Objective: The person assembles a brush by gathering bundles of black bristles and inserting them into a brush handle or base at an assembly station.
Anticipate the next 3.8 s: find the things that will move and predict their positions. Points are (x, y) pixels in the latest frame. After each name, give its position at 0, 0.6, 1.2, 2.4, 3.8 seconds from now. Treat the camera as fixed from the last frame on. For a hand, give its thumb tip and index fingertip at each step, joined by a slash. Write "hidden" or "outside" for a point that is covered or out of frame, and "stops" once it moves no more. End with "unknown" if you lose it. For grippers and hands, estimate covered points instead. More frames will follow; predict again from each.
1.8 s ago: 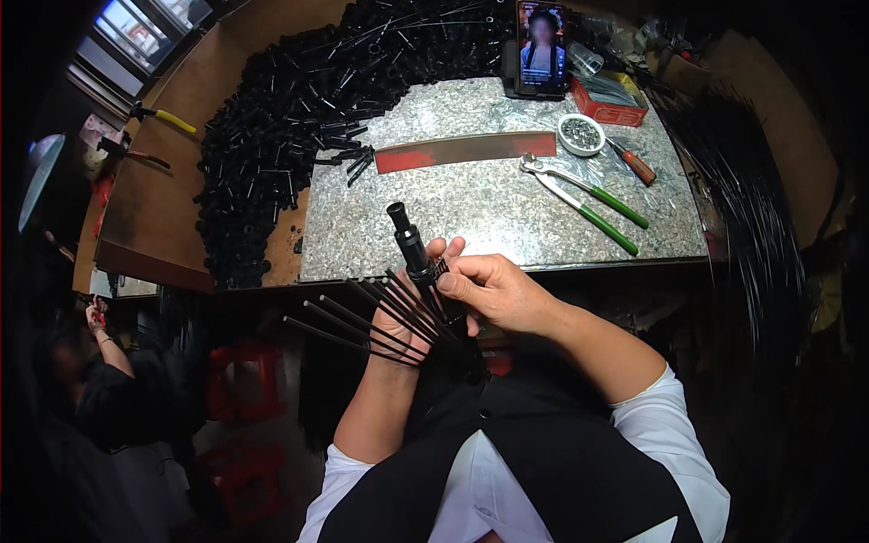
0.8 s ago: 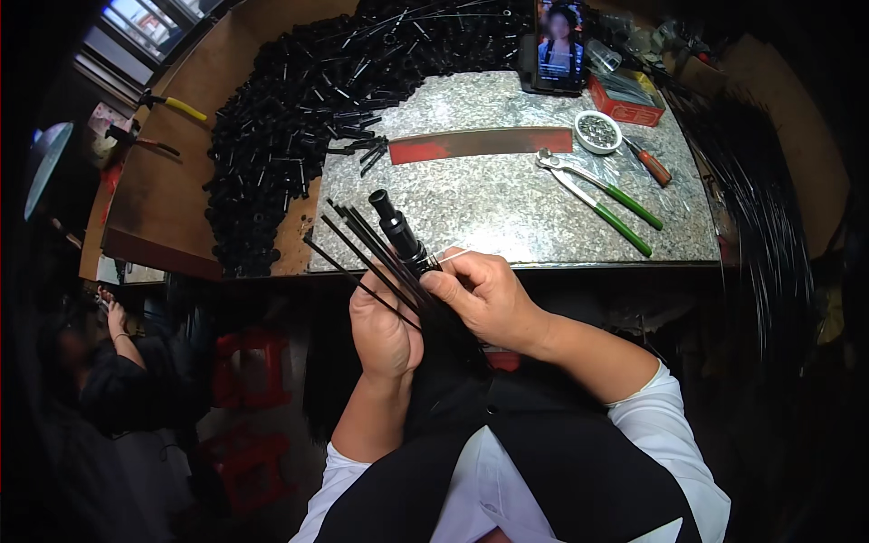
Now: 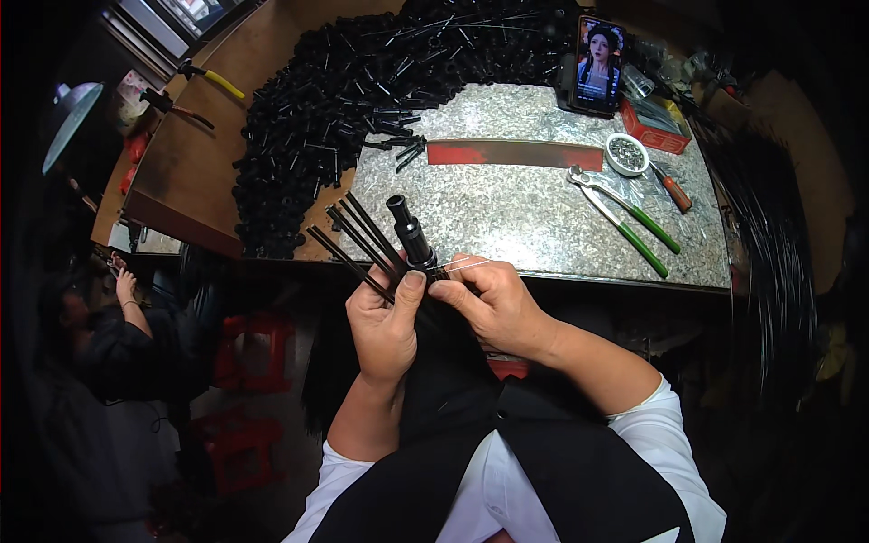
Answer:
bundle of black rods wired to a black plastic hub: (411, 263) (412, 269) (413, 279) (370, 269) (373, 269)
left hand: (417, 272)/(418, 256) (426, 279)/(419, 261) (426, 298)/(426, 271) (411, 275)/(396, 263) (417, 278)/(398, 265)
right hand: (437, 288)/(463, 296) (440, 299)/(466, 304) (441, 311)/(466, 311) (417, 291)/(427, 291) (422, 294)/(417, 291)

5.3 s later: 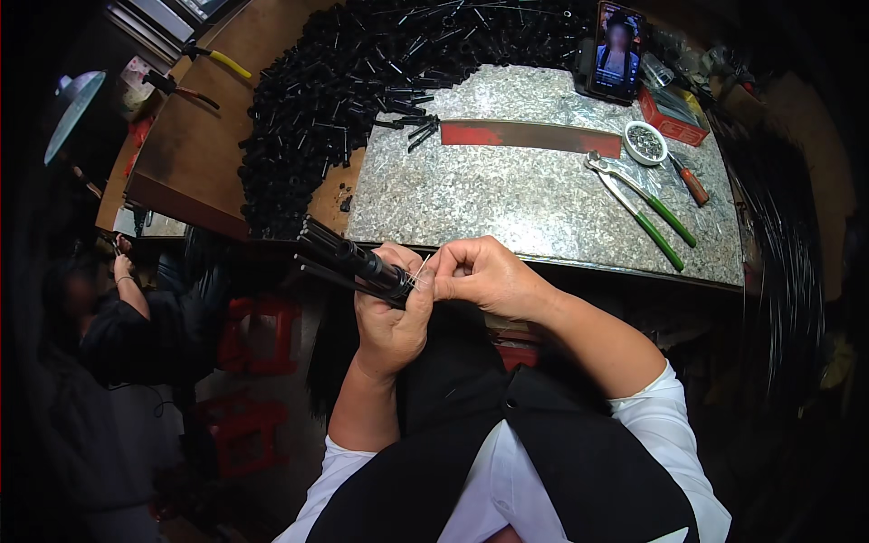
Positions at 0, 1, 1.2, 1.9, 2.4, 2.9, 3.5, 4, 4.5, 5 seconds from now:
bundle of black rods wired to a black plastic hub: (380, 276) (385, 252) (388, 257) (410, 278) (428, 280) (398, 269) (423, 274) (450, 265) stops
green-handled pincers: (639, 204) (634, 196) (631, 195) (556, 243) (541, 297) (554, 308) (543, 301) (545, 296) (543, 291) (558, 294)
left hand: (429, 273)/(415, 278) (429, 251)/(424, 248) (436, 254)/(431, 255) (456, 339)/(439, 275) (468, 341)/(467, 259) (448, 299)/(438, 262) (463, 297)/(452, 258) (495, 321)/(484, 258) (516, 309)/(478, 254) (495, 331)/(471, 252)
right hand: (429, 289)/(444, 292) (640, 227)/(661, 213) (637, 220)/(657, 211) (582, 248)/(597, 217) (577, 316)/(584, 303) (546, 346)/(557, 314) (563, 322)/(569, 313) (570, 324)/(570, 303) (567, 324)/(581, 302) (602, 305)/(612, 283)

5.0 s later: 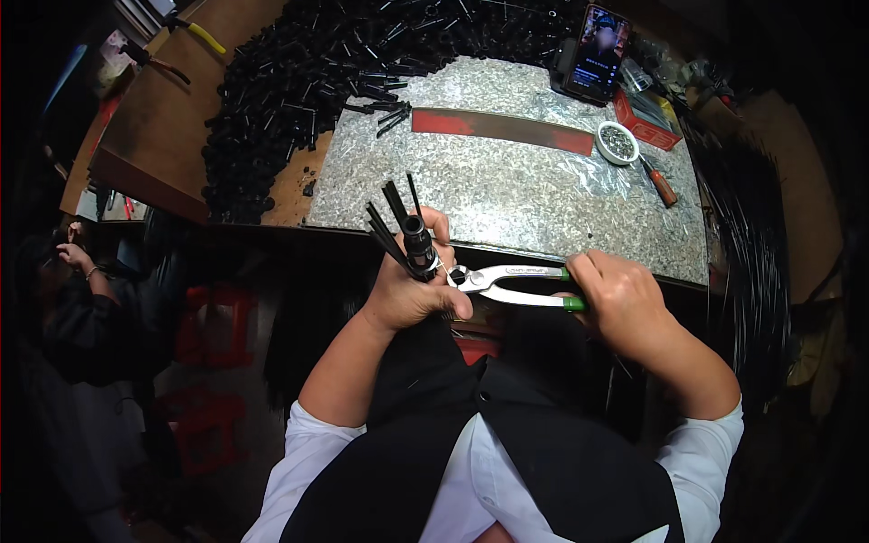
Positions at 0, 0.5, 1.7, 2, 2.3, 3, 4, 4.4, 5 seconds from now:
bundle of black rods wired to a black plastic hub: (421, 255) (440, 263) (416, 244) (411, 243) (408, 249) (405, 277) (427, 270) (442, 265) (450, 249)
green-handled pincers: (527, 285) (532, 289) (525, 247) (514, 262) (507, 270) (499, 308) (523, 296) (521, 327) (533, 310)
left hand: (464, 320)/(439, 240) (495, 312)/(448, 254) (457, 277)/(436, 245) (471, 261)/(434, 245) (464, 259)/(426, 238) (432, 322)/(422, 276) (461, 313)/(463, 258) (466, 329)/(481, 268) (482, 303)/(488, 258)
right hand: (569, 298)/(580, 276) (567, 298)/(587, 282) (562, 249)/(590, 233) (550, 286)/(569, 268) (537, 303)/(551, 279) (525, 349)/(543, 311) (556, 321)/(561, 296) (542, 375)/(550, 349) (559, 364)/(565, 327)

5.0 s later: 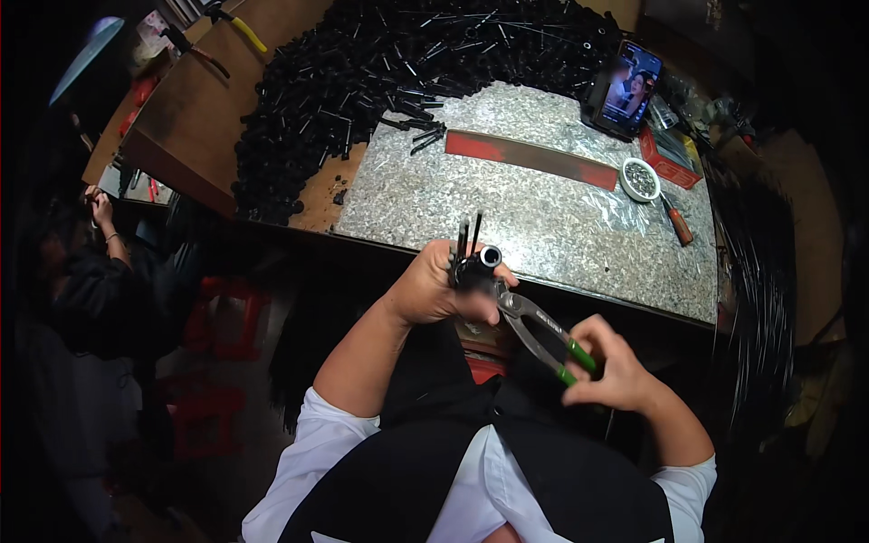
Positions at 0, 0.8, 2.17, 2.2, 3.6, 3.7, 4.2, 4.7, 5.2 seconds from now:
bundle of black rods wired to a black plastic hub: (475, 271) (499, 279) (438, 294) (435, 295) (454, 285) (461, 285) (454, 289) stops
green-handled pincers: (546, 337) (562, 312) (647, 165) (643, 161) (595, 167) (572, 208) (533, 281) (526, 292) (529, 285)
left hand: (500, 326)/(510, 284) (520, 339)/(521, 281) (488, 354)/(471, 261) (485, 355)/(471, 262) (503, 332)/(475, 255) (507, 333)/(482, 261) (498, 338)/(477, 263) (497, 338)/(470, 249) (493, 336)/(471, 251)
right hand: (566, 390)/(575, 355) (603, 340)/(585, 286) (657, 195)/(662, 195) (655, 192)/(660, 192) (592, 196)/(589, 202) (554, 240)/(554, 240) (486, 304)/(489, 290) stops

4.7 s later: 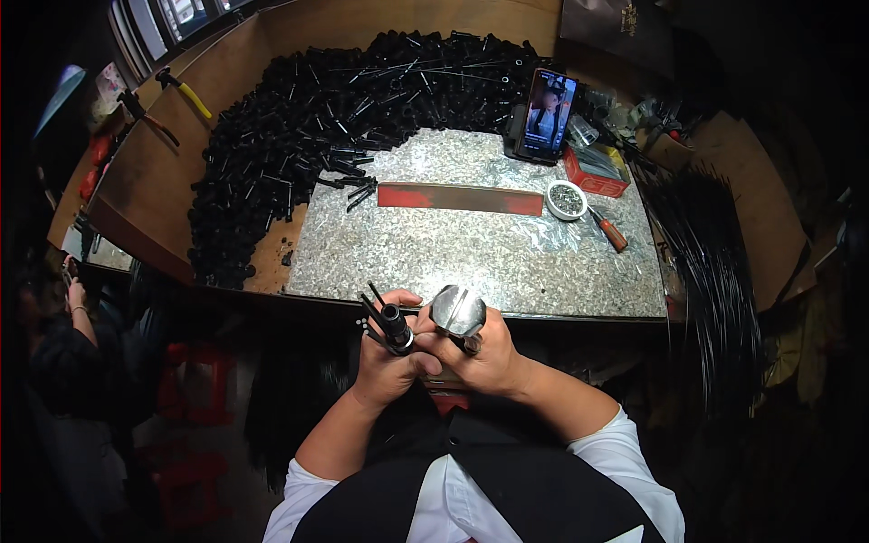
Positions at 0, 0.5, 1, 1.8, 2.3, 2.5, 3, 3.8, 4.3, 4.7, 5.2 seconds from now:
bundle of black rods wired to a black plastic hub: (395, 331) (393, 331) (398, 328) (402, 331) (394, 338) (375, 321) (356, 323) (382, 319) (383, 328) (386, 328) (378, 329)
green-handled pincers: (462, 326) (463, 319) (481, 317) (483, 317) (448, 369) (416, 341) (463, 328) (467, 323) (466, 331) (465, 332) (459, 341)
left hand: (440, 370)/(406, 295) (436, 369)/(408, 296) (451, 373)/(422, 306) (450, 374)/(423, 310) (443, 380)/(418, 304) (441, 382)/(423, 313) (404, 359)/(398, 309) (431, 355)/(417, 313) (440, 363)/(414, 320) (446, 358)/(420, 326) (438, 361)/(414, 322)
right hand: (422, 343)/(426, 331) (422, 340)/(427, 331) (429, 337)/(425, 332) (425, 340)/(423, 335) (423, 352)/(424, 339) (411, 361)/(422, 339) (520, 329)/(477, 300) (516, 319)/(482, 290) (512, 332)/(478, 297) (523, 324)/(480, 296) (511, 345)/(473, 307)

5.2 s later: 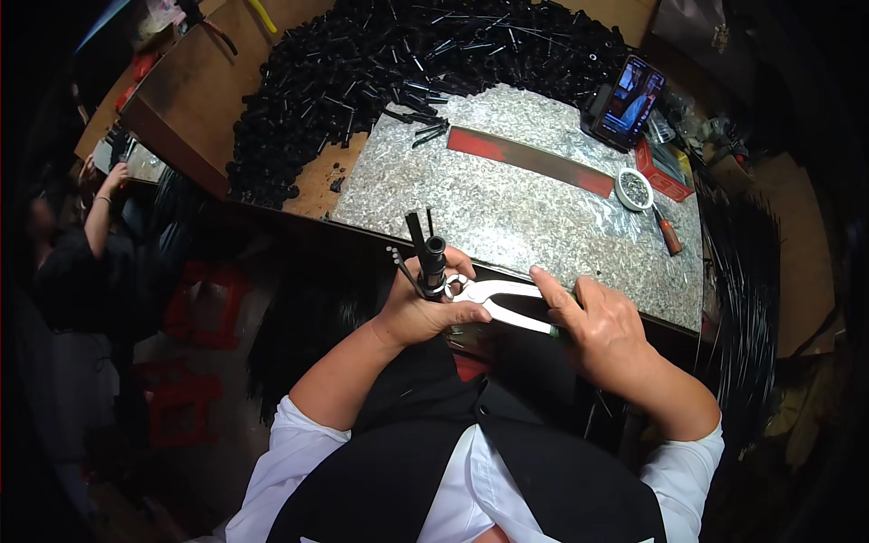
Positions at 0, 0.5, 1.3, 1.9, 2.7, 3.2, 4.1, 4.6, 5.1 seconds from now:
bundle of black rods wired to a black plastic hub: (430, 274) (424, 283) (383, 251) (342, 246) (328, 276) (377, 278) (389, 270) (290, 233) (457, 297)
green-handled pincers: (516, 304) (524, 314) (513, 281) (561, 243) (543, 226) (481, 316) (477, 314) (549, 233) (567, 240)
left hand: (489, 321)/(469, 275) (478, 333)/(464, 282) (393, 281)/(433, 235) (248, 218)/(328, 195) (389, 323)/(370, 227) (454, 323)/(428, 294) (432, 312)/(433, 279) (217, 230)/(313, 182) (321, 233)/(402, 220)
right hand: (562, 320)/(538, 272) (574, 331)/(543, 292) (530, 325)/(528, 257) (466, 386)/(458, 361) (563, 272)/(575, 266) (513, 363)/(503, 336) (512, 359)/(506, 335) (557, 276)/(572, 245) (559, 378)/(549, 294)

